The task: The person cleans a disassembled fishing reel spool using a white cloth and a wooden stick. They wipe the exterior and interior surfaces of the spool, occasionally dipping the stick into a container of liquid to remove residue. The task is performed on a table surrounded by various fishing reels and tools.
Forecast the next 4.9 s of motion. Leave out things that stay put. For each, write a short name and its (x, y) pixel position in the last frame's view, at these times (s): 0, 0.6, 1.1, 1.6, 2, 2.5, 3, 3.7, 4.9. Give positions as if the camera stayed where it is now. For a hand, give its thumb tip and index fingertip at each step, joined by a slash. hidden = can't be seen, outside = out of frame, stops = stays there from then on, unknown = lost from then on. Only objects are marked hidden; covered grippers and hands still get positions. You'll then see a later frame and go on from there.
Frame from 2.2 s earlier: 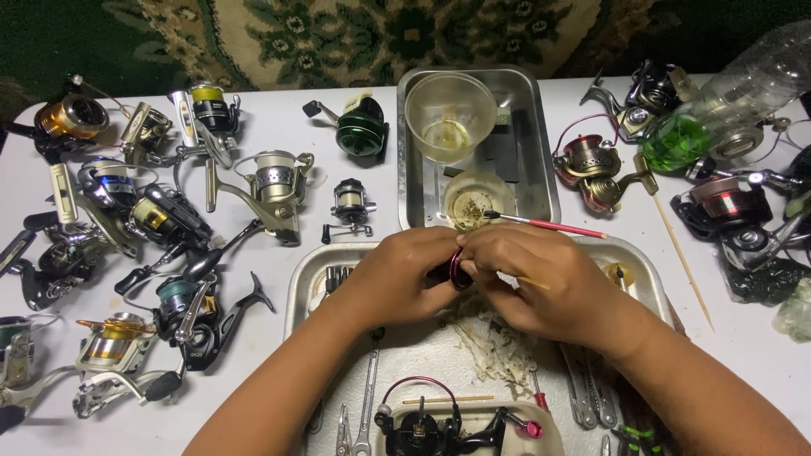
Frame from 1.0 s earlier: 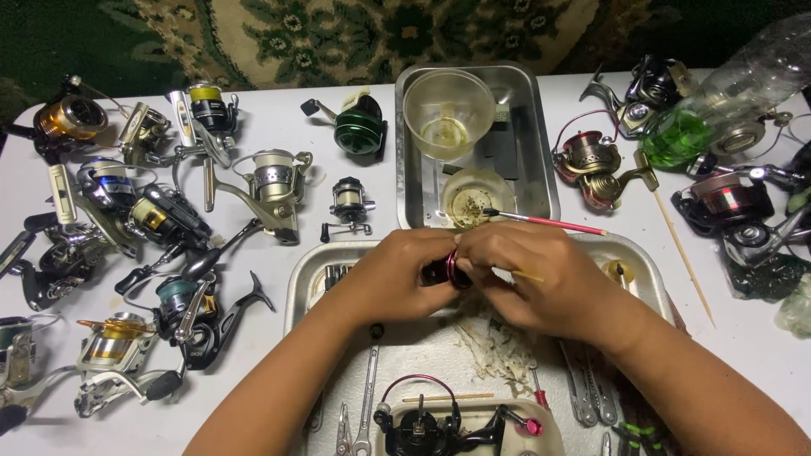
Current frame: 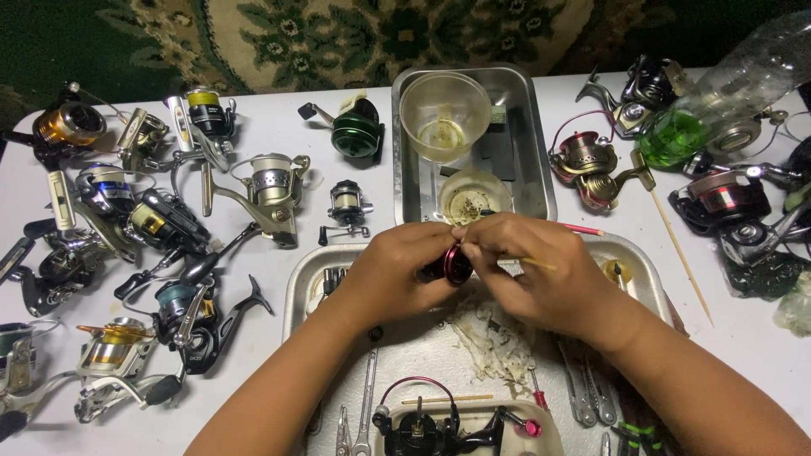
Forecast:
black and red reel spool: (451, 265) (452, 259) (448, 259) (449, 259) (444, 258) (446, 261) (421, 223) (418, 217) (441, 253)
thin wooden stick: (516, 258) (524, 258) (518, 277) (526, 261) (539, 257) (525, 265) (576, 112) (447, 115) (546, 240)
left hand: (466, 277)/(470, 248) (468, 268)/(467, 234) (465, 263)/(467, 232) (466, 263)/(471, 235) (465, 265)/(469, 239) (468, 266)/(474, 241) (444, 236)/(445, 207) (440, 225)/(437, 196) (465, 268)/(472, 229)
right hand: (469, 256)/(485, 262) (467, 243)/(492, 260) (450, 259)/(476, 278) (468, 246)/(493, 261) (474, 242)/(513, 262) (466, 243)/(502, 271) (532, 123)/(546, 116) (454, 113)/(455, 112) (498, 253)/(525, 241)

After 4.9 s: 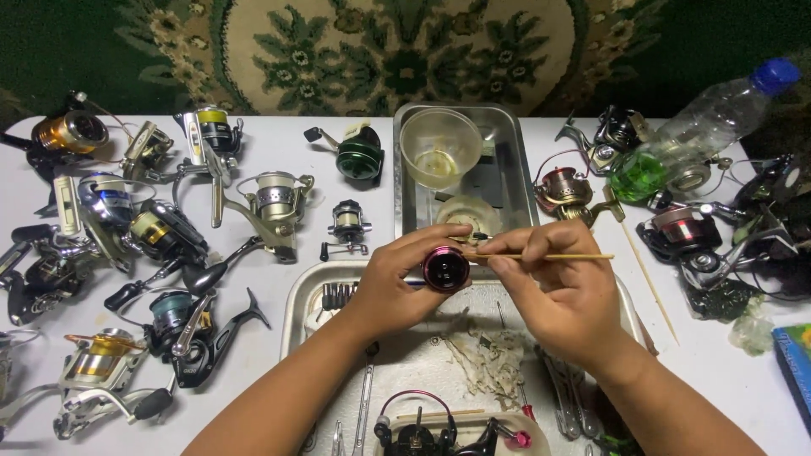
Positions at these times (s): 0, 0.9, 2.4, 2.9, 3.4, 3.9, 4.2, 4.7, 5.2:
black and red reel spool: (445, 269) (459, 283) (464, 284) (462, 292) (461, 298) (461, 296) (458, 299) (451, 307) (451, 306)
thin wooden stick: (542, 257) (541, 271) (534, 263) (524, 272) (519, 273) (522, 272) (515, 276) (507, 283) (500, 279)
left hand: (466, 283)/(474, 247) (471, 297)/(486, 260) (464, 298)/(484, 263) (464, 303)/(482, 281) (451, 309)/(487, 279) (458, 306)/(485, 279) (450, 310)/(482, 283) (460, 322)/(473, 313) (458, 323)/(466, 319)
right hand: (499, 268)/(524, 257) (497, 277)/(529, 272) (488, 269)/(508, 271) (475, 283)/(493, 283) (476, 291)/(488, 287) (479, 286)/(494, 287) (473, 288)/(491, 291) (463, 300)/(481, 301) (466, 296)/(476, 290)

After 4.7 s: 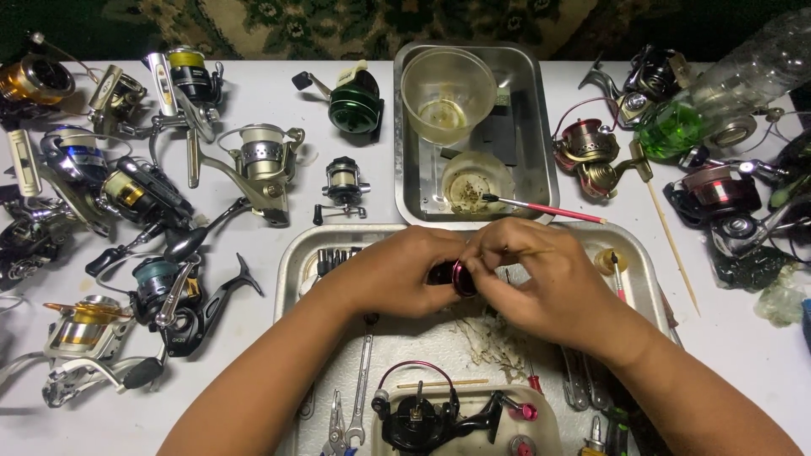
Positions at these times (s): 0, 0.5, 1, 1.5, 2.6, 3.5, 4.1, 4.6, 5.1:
black and red reel spool: (456, 276) (456, 275) (449, 272) (467, 258) (458, 253) (450, 245) stops
thin wooden stick: (520, 252) (511, 247) (508, 262) (556, 240) (564, 252) (563, 247) (555, 252) (552, 238) (558, 251)
left hand: (466, 292)/(479, 283) (463, 293)/(472, 289) (453, 289)/(460, 282) (467, 271)/(497, 243) (468, 269)/(490, 234) (469, 277)/(489, 227) (473, 278)/(496, 221) (472, 271)/(484, 233) (477, 271)/(486, 231)
right hand: (469, 269)/(489, 271) (473, 266)/(485, 259) (462, 277)/(481, 280) (499, 243)/(530, 252) (503, 249)/(528, 261) (500, 253)/(524, 264) (496, 257)/(518, 267) (493, 234)/(524, 251) (488, 255)/(517, 270)

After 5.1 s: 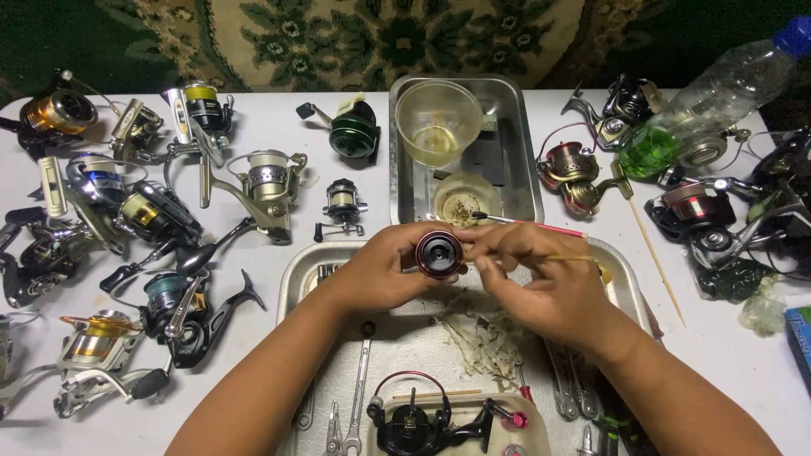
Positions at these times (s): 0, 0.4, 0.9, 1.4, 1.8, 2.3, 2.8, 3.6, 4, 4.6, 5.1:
black and red reel spool: (438, 253) (440, 253) (440, 252) (442, 254) (443, 250) (440, 249) (443, 250) (440, 240) (447, 252) (448, 237) (451, 237)
thin wooden stick: (535, 258) (530, 258) (546, 242) (536, 250) (526, 259) (517, 264) (533, 249) (533, 261) (535, 263) (537, 256) (551, 247)
left hand: (463, 280)/(472, 242) (461, 277)/(471, 243) (457, 277)/(473, 244) (455, 277)/(475, 235) (452, 271)/(470, 239) (453, 270)/(469, 238) (456, 272)/(475, 233) (458, 261)/(465, 222) (462, 280)/(474, 243) (458, 253)/(473, 215) (466, 264)/(482, 217)
right hand: (472, 264)/(499, 277) (468, 259)/(500, 279) (493, 255)/(520, 257) (484, 259)/(507, 266) (474, 272)/(501, 278) (463, 283)/(478, 285) (484, 262)/(511, 263) (475, 274)/(496, 282) (482, 272)/(512, 278) (483, 261)/(509, 264) (494, 258)/(521, 261)

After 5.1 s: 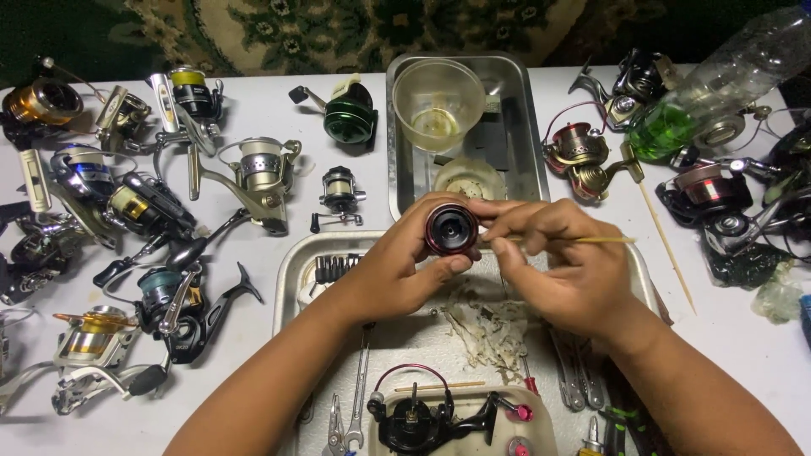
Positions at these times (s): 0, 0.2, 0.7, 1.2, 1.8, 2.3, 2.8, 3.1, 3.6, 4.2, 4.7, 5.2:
black and red reel spool: (451, 229) (451, 229) (451, 237) (454, 246) (459, 245) (447, 243) (443, 243) (440, 248) (446, 248) (456, 254) (465, 259) (472, 254)
thin wooden stick: (558, 239) (563, 234) (550, 248) (552, 264) (565, 227) (499, 314) (455, 372) stops
stained white cloth: (487, 332) (487, 332) (487, 332) (487, 332) (487, 332) (487, 332) (487, 332) (488, 336) (491, 286) (486, 286) (493, 280) (493, 277)
left hand: (468, 259)/(485, 207) (468, 260)/(481, 209) (465, 269)/(478, 216) (467, 279)/(482, 238) (472, 275)/(481, 244) (469, 286)/(468, 229) (463, 279)/(467, 225) (463, 278)/(469, 223) (467, 281)/(478, 213) (477, 284)/(485, 210) (484, 286)/(491, 207) (484, 282)/(488, 233)
right hand: (497, 251)/(526, 254) (502, 244)/(538, 250) (490, 264)/(510, 267) (493, 276)/(523, 287) (508, 237)/(521, 228) (555, 365)/(542, 326) (534, 333)/(516, 321) (523, 335)/(528, 336) (511, 271)/(504, 263) (477, 260)/(478, 240) (499, 252)/(490, 248) (511, 252)/(503, 246)

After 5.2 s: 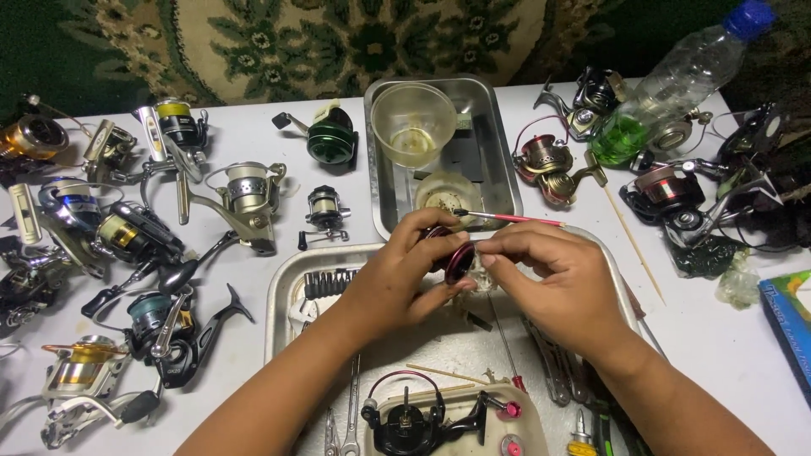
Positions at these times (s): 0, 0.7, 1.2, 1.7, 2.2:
black and red reel spool: (454, 258) (454, 272) (446, 284) (439, 293) (442, 301)
stained white cloth: (474, 279) (473, 276) (473, 299) (470, 309) (461, 313)
left hand: (467, 284)/(467, 238) (460, 295)/(467, 240) (459, 321)/(444, 263) (465, 330)/(451, 265) (452, 263)/(454, 265)
right hand: (488, 254)/(481, 249) (484, 259)/(478, 255) (474, 269)/(470, 251) (466, 282)/(462, 275) (459, 286)/(447, 288)

